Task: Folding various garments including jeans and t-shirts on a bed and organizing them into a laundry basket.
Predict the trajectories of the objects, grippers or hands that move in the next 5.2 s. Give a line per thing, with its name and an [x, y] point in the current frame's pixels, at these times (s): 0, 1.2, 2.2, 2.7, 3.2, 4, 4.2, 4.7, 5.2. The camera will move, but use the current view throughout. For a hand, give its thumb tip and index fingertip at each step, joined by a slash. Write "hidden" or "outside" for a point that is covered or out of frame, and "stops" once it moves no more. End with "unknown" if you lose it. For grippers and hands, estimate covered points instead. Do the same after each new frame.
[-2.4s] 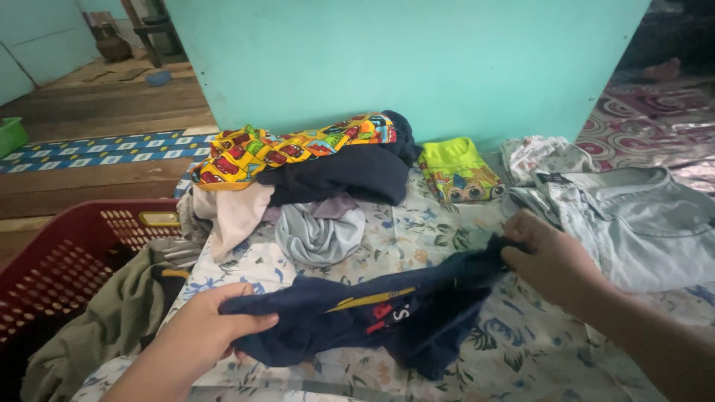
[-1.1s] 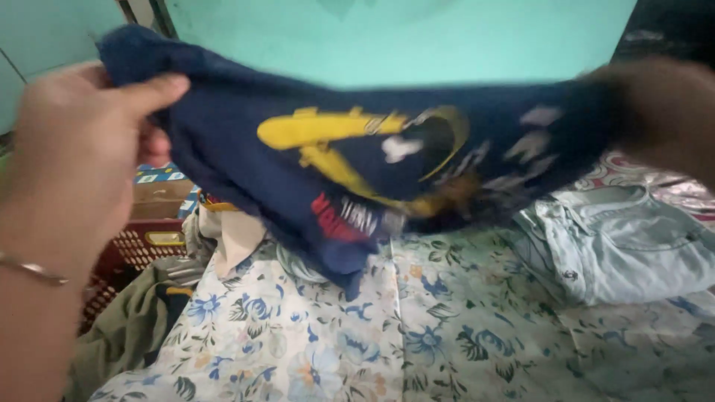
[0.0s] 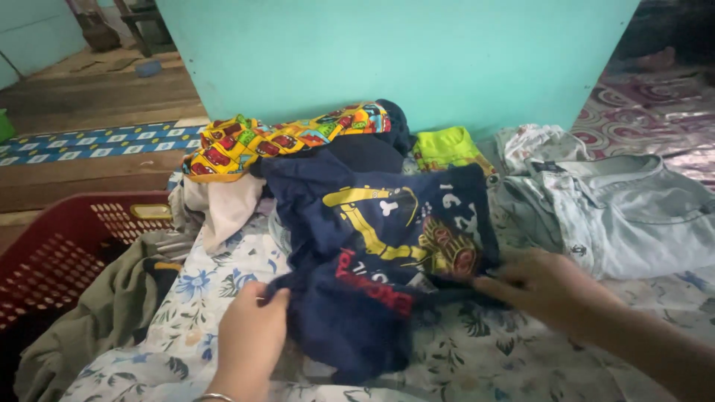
navy t-shirt with excavator print: [374, 251] [390, 265] [386, 276] [387, 270] [396, 257] [418, 167] [421, 270] [361, 111] [422, 277]
left hand: [286, 294]/[276, 302] [316, 344]/[282, 314] [273, 288]/[272, 291] [268, 273]/[266, 278] [337, 329]/[307, 338] [185, 98]/[210, 104] [283, 177]/[296, 183] [215, 87]/[186, 53] [336, 343]/[326, 329]
right hand: [479, 293]/[492, 288] [518, 325]/[545, 311] [556, 312]/[548, 287] [567, 281]/[558, 288] [568, 254]/[556, 252] [614, 124]/[602, 133] [558, 152]/[547, 148] outside [569, 294]/[566, 287]

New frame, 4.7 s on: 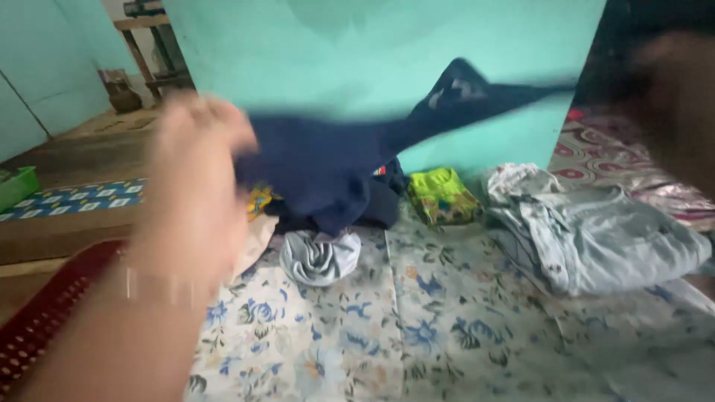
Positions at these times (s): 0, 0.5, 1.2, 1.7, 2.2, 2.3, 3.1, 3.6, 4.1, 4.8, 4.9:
navy t-shirt with excavator print: [357, 151] [417, 291] [422, 274] [410, 286] [403, 277] [402, 269] [402, 287] [410, 292] [401, 259] [388, 249] [405, 294]
left hand: [253, 138]/[233, 116] [341, 353]/[332, 342] [426, 335]/[411, 287] [319, 264]/[292, 222] [343, 245]/[328, 232] [327, 208]/[310, 202] [310, 234]/[280, 222] [293, 262]/[287, 256] [278, 182]/[283, 181] [259, 308]/[265, 292] [276, 374]/[286, 353]
right hand: [659, 143]/[654, 135] [549, 303]/[548, 298] [431, 318]/[424, 291] [436, 268]/[437, 241] [430, 278]/[422, 249] [429, 275]/[423, 247] [451, 212]/[468, 216] [508, 246]/[500, 241] [483, 179]/[505, 178] [562, 263]/[552, 251] [570, 309]/[557, 295]

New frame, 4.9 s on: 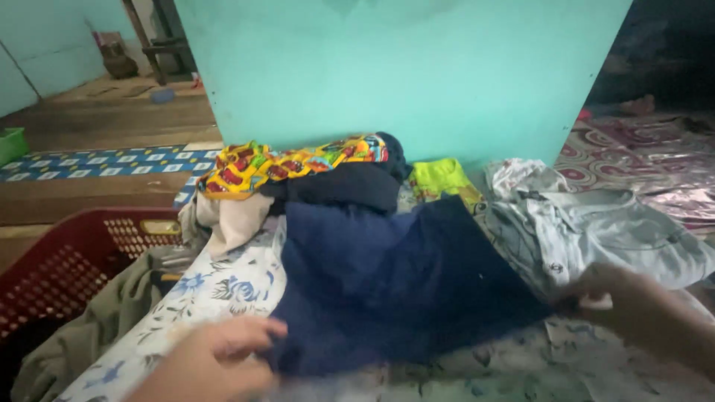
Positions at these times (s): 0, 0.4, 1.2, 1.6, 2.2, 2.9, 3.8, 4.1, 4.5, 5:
navy t-shirt with excavator print: [397, 288] [396, 294] [382, 265] [377, 278] [384, 274] [378, 267] [366, 262] [384, 265] [389, 269] [396, 266]
left hand: [259, 362]/[270, 341] [285, 386]/[291, 376] [277, 343]/[270, 321] [255, 319]/[252, 333] [324, 304]/[301, 262] [392, 340]/[371, 286] [266, 295]/[276, 290] [289, 295]/[300, 282] [282, 327]/[286, 300] [303, 287]/[289, 303]
right hand: [563, 313]/[551, 299] [564, 336]/[555, 319] [496, 249]/[504, 256] [512, 294]/[519, 283] [474, 282]/[479, 240] [400, 330]/[394, 285] [357, 294]/[356, 290] [341, 299]/[330, 279] [340, 310]/[327, 294] [396, 326]/[384, 289]

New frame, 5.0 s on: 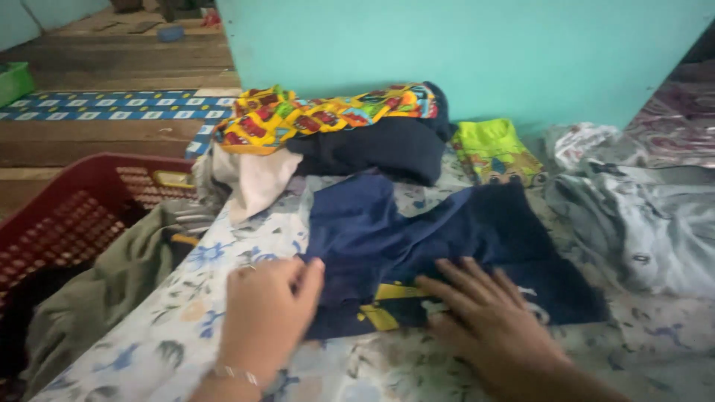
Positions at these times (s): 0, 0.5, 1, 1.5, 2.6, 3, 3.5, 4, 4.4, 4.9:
navy t-shirt with excavator print: [436, 251] [408, 251] [404, 259] [392, 276] [404, 268] [404, 270] [427, 299] [439, 285] [427, 288] [416, 292]
left hand: [324, 270]/[306, 286] [294, 195]/[279, 186] [286, 296]/[267, 297] [307, 213]/[276, 220] [298, 192]/[270, 176] [296, 196]/[293, 187] [276, 297]/[277, 294] [278, 276]/[272, 284] [284, 235]/[268, 255] [301, 235]/[285, 215]
right hand: [432, 321]/[418, 277] [477, 307]/[468, 256] [535, 320]/[530, 294] [479, 258]/[477, 241] [480, 216]/[464, 181] [515, 220]/[511, 198] [570, 273]/[558, 267] [357, 312]/[373, 269] [363, 271]/[384, 284] [438, 251]/[441, 253]

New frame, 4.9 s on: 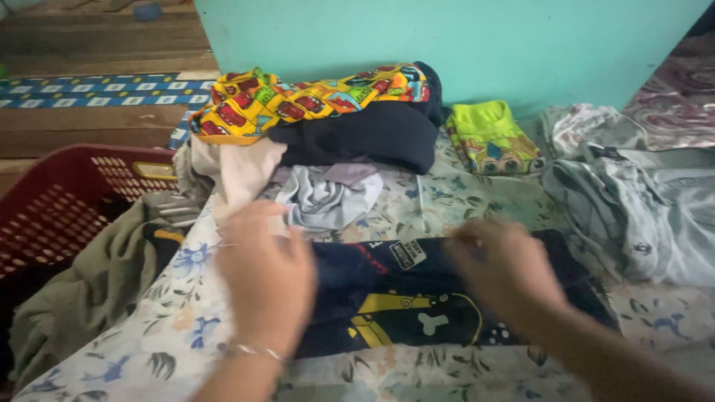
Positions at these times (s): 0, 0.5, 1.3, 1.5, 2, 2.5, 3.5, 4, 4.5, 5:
navy t-shirt with excavator print: [425, 293] [420, 295] [431, 294] [431, 301] [428, 295] [426, 299] [427, 298] [422, 297] [430, 289] [443, 290]
left hand: [301, 234]/[283, 213] [347, 266]/[325, 225] [398, 285]/[376, 224] [369, 278]/[344, 234] [282, 282]/[258, 273] [275, 281]/[254, 278] [372, 309]/[349, 251] [370, 312]/[342, 259] [582, 312]/[524, 246] [374, 238]/[392, 239]
right hand: [447, 247]/[450, 248] [497, 281]/[494, 237] [506, 272]/[495, 250] [403, 312]/[396, 269] [513, 311]/[505, 255] [544, 289]/[540, 272] [458, 295]/[446, 257] [545, 287]/[546, 281] [596, 234]/[588, 199] [500, 199]/[510, 151]

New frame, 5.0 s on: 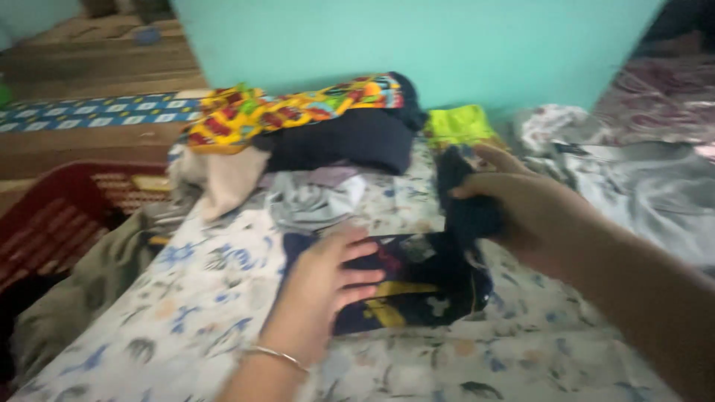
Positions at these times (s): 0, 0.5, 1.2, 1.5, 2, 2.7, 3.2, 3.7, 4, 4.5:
navy t-shirt with excavator print: [413, 279] [355, 286] [355, 288] [366, 288] [347, 284] [445, 165] [447, 272] [443, 248] [443, 277] [465, 257]
left hand: [344, 231]/[366, 233] [312, 255]/[289, 233] [317, 282]/[309, 242] [320, 281]/[317, 248] [371, 241]/[378, 216] [397, 185]/[398, 175] [419, 306]/[406, 299] [448, 285]/[446, 230] [412, 291]/[361, 242] [425, 261]/[414, 260]
right hand: [462, 192]/[475, 150] [379, 253]/[370, 252] [389, 287]/[387, 243] [401, 275]/[432, 263] [388, 269]/[397, 249] [515, 183]/[514, 167] [511, 316]/[512, 298] [451, 277]/[456, 242] [468, 284]/[488, 239] [498, 242]/[492, 251]

